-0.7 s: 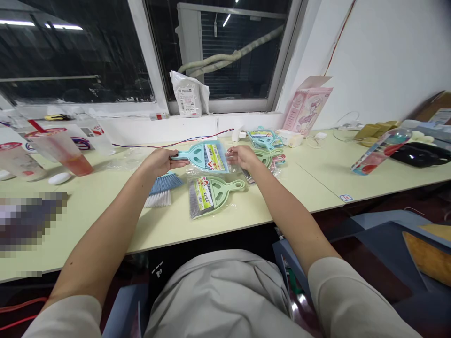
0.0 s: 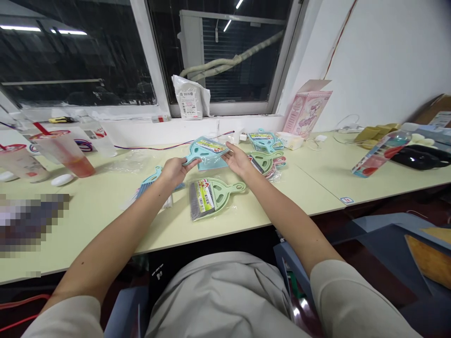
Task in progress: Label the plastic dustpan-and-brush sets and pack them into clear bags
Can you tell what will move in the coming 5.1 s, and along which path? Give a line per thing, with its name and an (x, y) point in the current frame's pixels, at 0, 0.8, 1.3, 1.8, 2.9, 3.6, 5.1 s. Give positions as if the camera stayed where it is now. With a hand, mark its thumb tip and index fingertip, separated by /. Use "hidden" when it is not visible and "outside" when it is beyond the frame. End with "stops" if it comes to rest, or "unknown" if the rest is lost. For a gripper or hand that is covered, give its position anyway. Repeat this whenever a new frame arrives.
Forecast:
light blue dustpan-and-brush set in clear bag: (206, 153) (208, 168) (204, 174) (204, 174) (208, 173) (208, 173) (212, 183)
left hand: (188, 160)/(187, 153) (186, 149)/(184, 155) (188, 160)/(184, 156) (185, 163)/(186, 162) (186, 159)/(181, 157) (187, 154)/(181, 156) (201, 165)/(192, 158)
right hand: (226, 143)/(228, 143) (224, 160)/(224, 151) (215, 155)/(221, 153) (220, 148)/(222, 155) (221, 155)/(229, 149) (220, 154)/(228, 149) (202, 162)/(209, 144)

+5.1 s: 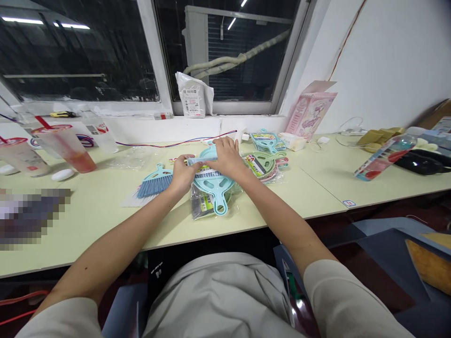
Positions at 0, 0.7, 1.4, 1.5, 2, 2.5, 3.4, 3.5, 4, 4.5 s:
light blue dustpan-and-brush set in clear bag: (214, 182) (210, 176) (207, 169) (207, 167) (206, 168) (207, 171) (215, 170) (217, 169) (218, 185) (212, 195)
left hand: (204, 163)/(195, 157) (199, 159)/(189, 152) (194, 154)/(184, 149) (194, 153)/(184, 148) (193, 154)/(183, 149) (190, 150)/(183, 151) (192, 151)/(190, 152) (190, 151)/(188, 151) (199, 187)/(201, 176) (192, 203)/(195, 193)
right hand: (205, 161)/(212, 143) (222, 157)/(226, 141) (223, 141)/(222, 150) (223, 143)/(223, 151) (222, 147)/(222, 151) (218, 149)/(220, 151) (225, 152)/(225, 153) (224, 153)/(224, 154) (201, 171)/(205, 167) (193, 183)/(197, 180)

